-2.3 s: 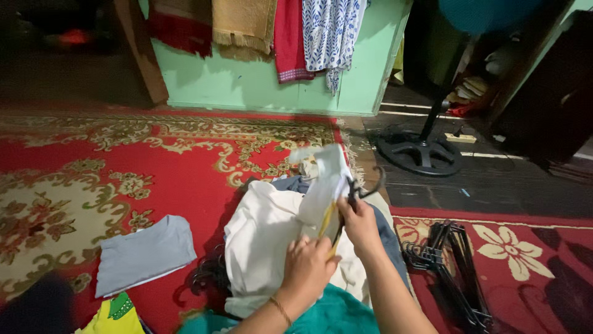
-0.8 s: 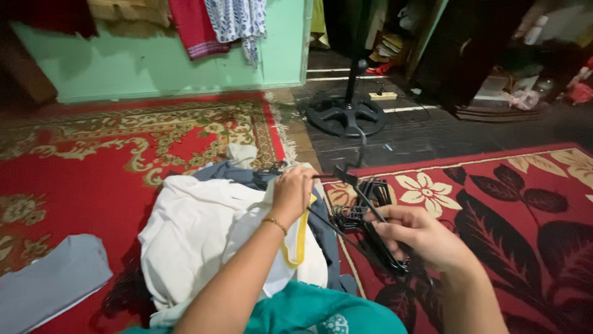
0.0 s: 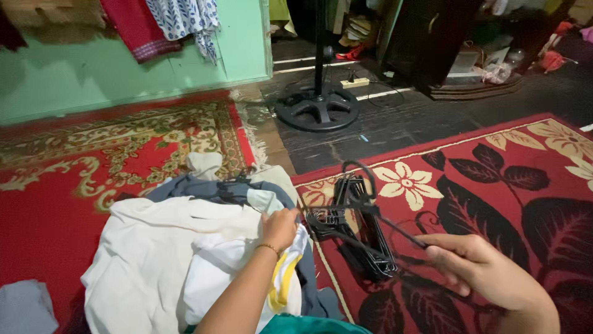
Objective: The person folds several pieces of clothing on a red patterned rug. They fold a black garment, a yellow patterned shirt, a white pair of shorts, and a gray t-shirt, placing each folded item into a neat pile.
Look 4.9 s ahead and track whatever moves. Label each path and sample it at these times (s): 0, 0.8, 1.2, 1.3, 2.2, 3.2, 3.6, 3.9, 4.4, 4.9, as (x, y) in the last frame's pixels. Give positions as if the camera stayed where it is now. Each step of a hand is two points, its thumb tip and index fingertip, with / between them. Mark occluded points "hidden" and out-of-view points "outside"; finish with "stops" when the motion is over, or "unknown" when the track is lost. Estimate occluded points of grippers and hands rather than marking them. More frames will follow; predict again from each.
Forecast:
white shirt with pale green sleeves and yellow collar: (243, 269) (237, 267) (246, 267) (243, 269) (96, 325) (185, 275) (172, 273) (170, 271) (178, 283) (193, 322)
black plastic hanger: (375, 232) (347, 224) (338, 212) hidden hidden hidden hidden hidden hidden hidden
left hand: (297, 226)/(298, 215) (286, 234)/(284, 225) (199, 277)/(188, 270) (200, 277)/(194, 267) (74, 262)/(88, 244) outside/(201, 332) (211, 313)/(209, 304) (212, 312)/(207, 304) (201, 299)/(205, 300) (138, 309)/(155, 297)
right hand: (427, 247)/(415, 239) (358, 238)/(358, 230) (324, 236)/(324, 227) (302, 234)/(302, 225) (157, 244)/(163, 238) (236, 295)/(252, 284) (227, 300)/(231, 285) (218, 298)/(228, 286) (222, 299)/(229, 279) (242, 288)/(248, 263)

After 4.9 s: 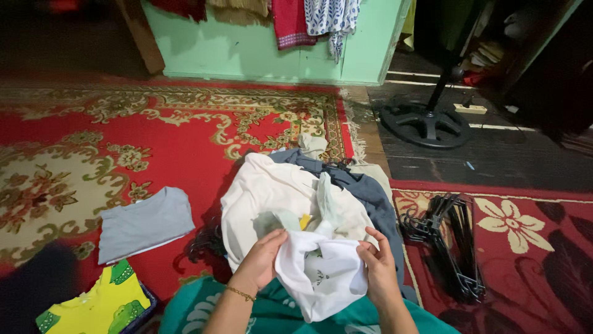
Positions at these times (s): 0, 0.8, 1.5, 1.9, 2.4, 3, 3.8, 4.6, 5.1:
white shirt with pale green sleeves and yellow collar: (318, 260) (311, 257) (308, 250) (310, 244) (316, 255) (327, 266) (318, 263) (291, 247) (286, 249)
left hand: (284, 233)/(295, 230) (286, 231)/(295, 229) (260, 216)/(261, 209) (316, 281)/(312, 274) (312, 270)/(314, 263) (310, 250)/(311, 249) (269, 233)/(277, 233) (252, 224)/(257, 225) (235, 220)/(240, 216)
right hand: (360, 249)/(367, 232) (324, 268)/(337, 255) (358, 243)/(358, 246) (360, 222)/(360, 223) (359, 218)/(359, 220) (368, 222)/(364, 224) (361, 236)/(371, 227) (304, 258)/(303, 243) (319, 300)/(312, 292)

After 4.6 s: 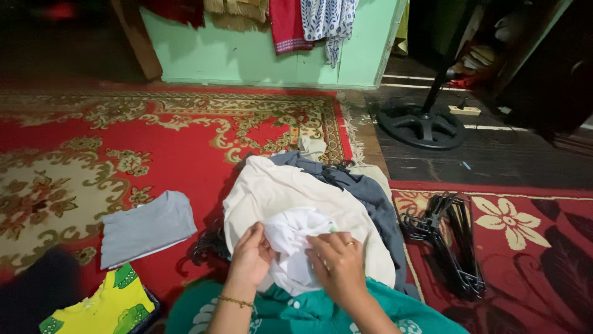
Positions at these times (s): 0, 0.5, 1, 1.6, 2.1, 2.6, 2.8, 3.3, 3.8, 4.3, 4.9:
white shirt with pale green sleeves and yellow collar: (296, 246) (291, 248) (296, 251) (303, 275) (316, 272) (310, 273) (311, 276) (318, 266) (307, 262) (304, 270) (306, 269)
left hand: (257, 225)/(262, 226) (240, 221)/(245, 218) (255, 223)/(264, 218) (277, 224)/(275, 218) (291, 244)/(286, 241) (293, 241)/(293, 239) (301, 236)/(302, 235) (319, 234)/(304, 245) (276, 224)/(290, 221) (292, 225)/(302, 233) (293, 227)/(291, 225)
right hand: (311, 256)/(310, 241) (325, 297)/(319, 289) (318, 276)/(316, 264) (317, 245)/(322, 249) (352, 226)/(348, 232) (338, 240)/(345, 227) (327, 242)/(327, 240) (335, 224)/(325, 231) (334, 234)/(329, 245) (320, 255)/(316, 237) (327, 240)/(323, 236)

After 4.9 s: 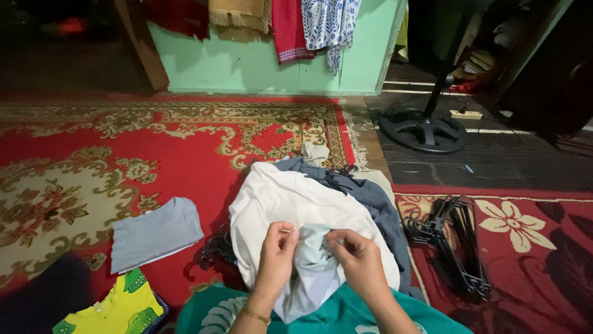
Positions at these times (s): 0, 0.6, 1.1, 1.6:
white shirt with pale green sleeves and yellow collar: (310, 271) (313, 271) (310, 270) (328, 251)
left hand: (297, 230)/(295, 228) (294, 234)/(304, 233) (301, 235)/(306, 241) (309, 248)/(312, 239)
right hand: (330, 242)/(327, 238) (338, 249)/(328, 240) (328, 257)/(323, 241) (352, 230)/(347, 229)

